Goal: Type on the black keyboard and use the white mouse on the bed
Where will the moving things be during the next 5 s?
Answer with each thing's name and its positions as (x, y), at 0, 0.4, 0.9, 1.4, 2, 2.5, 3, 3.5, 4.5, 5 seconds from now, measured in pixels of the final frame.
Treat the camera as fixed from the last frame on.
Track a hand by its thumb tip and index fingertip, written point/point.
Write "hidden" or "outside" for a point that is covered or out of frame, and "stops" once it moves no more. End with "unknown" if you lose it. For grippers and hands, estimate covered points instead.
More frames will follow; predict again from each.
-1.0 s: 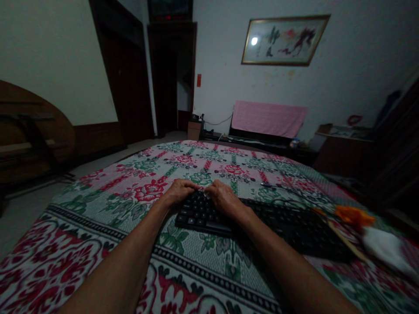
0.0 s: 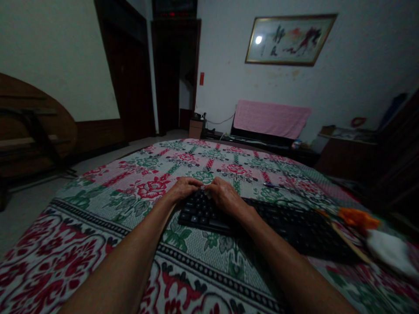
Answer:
small white wipe: (204, 189) (210, 190) (206, 190) (203, 192) (211, 192) (213, 194) (216, 194) (220, 196) (227, 193) (229, 193)
right hand: (210, 191)/(205, 192) (220, 194)/(212, 195) (214, 194)/(208, 195) (211, 196)/(206, 197) (219, 195)/(211, 195) (217, 192)/(211, 192) (223, 192)/(216, 191) (225, 196)/(217, 194) (231, 189)/(223, 190) (233, 189)/(225, 188)

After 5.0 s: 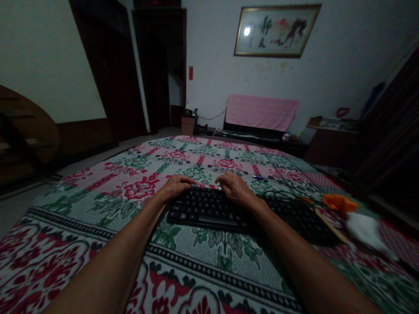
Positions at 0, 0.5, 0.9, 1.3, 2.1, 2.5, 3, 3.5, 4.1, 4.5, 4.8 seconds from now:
small white wipe: (219, 188) (213, 189) (213, 189) (217, 189) (223, 188) (220, 192) (214, 190) (212, 193) (212, 194) (208, 195) (204, 191)
right hand: (223, 183)/(215, 183) (220, 189)/(214, 190) (218, 190)/(212, 191) (223, 187)/(215, 187) (228, 186)/(221, 189) (225, 190)/(218, 191) (218, 190)/(213, 190) (218, 194)/(210, 195) (217, 195)/(212, 196) (212, 196)/(208, 199) (211, 195)/(205, 195)

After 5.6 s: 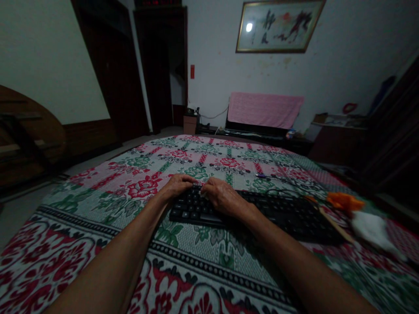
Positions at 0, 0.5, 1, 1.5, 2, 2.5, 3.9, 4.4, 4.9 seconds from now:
small white wipe: (202, 192) (209, 189) (205, 197) (199, 197) (196, 197) (196, 198) stops
left hand: (193, 186)/(197, 184) (192, 186)/(198, 183) (193, 186)/(198, 184) (193, 186)/(197, 184) (193, 186)/(197, 184) (192, 186)/(195, 183) (184, 190)/(189, 185) stops
right hand: (207, 193)/(202, 194) (214, 190)/(208, 190) (210, 197)/(205, 199) (204, 198)/(200, 200) (203, 198)/(198, 201) (202, 200)/(197, 202) (203, 201)/(198, 199) stops

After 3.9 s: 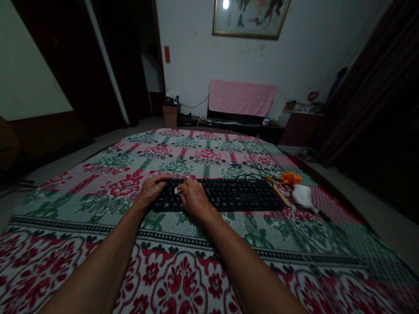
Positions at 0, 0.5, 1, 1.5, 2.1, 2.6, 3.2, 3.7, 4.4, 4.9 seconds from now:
small white wipe: (177, 190) (177, 192) (178, 191) (197, 180) (184, 191) (187, 189) (192, 185) (185, 191) (181, 191) (180, 194)
right hand: (182, 192)/(178, 190) (182, 192)/(178, 191) (182, 193)/(179, 192) (200, 178)/(195, 177) (188, 189)/(185, 189) (189, 189)/(187, 189) (195, 183)/(191, 183) (188, 189)/(185, 189) (185, 192)/(183, 192) (184, 195)/(181, 194)

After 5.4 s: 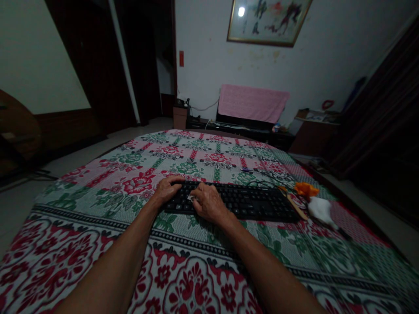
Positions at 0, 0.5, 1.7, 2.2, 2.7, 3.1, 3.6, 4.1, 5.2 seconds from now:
small white wipe: (191, 198) (187, 199) (187, 203) (190, 204) (192, 206) (190, 206) (191, 206) (195, 201) (200, 195)
right hand: (194, 199)/(191, 197) (192, 201)/(188, 197) (191, 204)/(188, 202) (192, 205)/(189, 203) (194, 205)/(191, 206) (193, 207)/(189, 207) (194, 205)/(190, 205) (200, 198)/(195, 198) (205, 195)/(199, 194)

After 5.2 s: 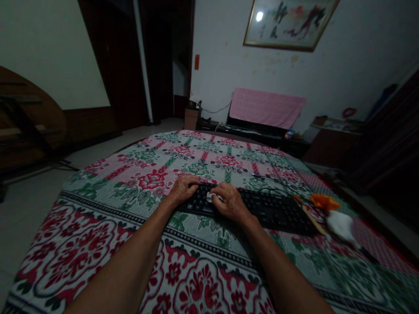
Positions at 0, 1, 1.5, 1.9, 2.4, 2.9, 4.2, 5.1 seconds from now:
small white wipe: (211, 197) (212, 189) (214, 192) (212, 193) (220, 188) (213, 186) (214, 185) (223, 189)
left hand: (195, 186)/(201, 186) (196, 186)/(201, 186) (196, 186)/(201, 187) (195, 186)/(201, 186) (202, 187)/(205, 188) (201, 187)/(205, 188) (213, 186)/(215, 177) (223, 181)/(220, 182)
right hand: (216, 197)/(210, 196) (216, 191)/(212, 189) (216, 191)/(214, 190) (215, 192)/(213, 191) (221, 187)/(218, 184) (214, 186)/(213, 185) (219, 186)/(214, 179) (224, 193)/(222, 176)

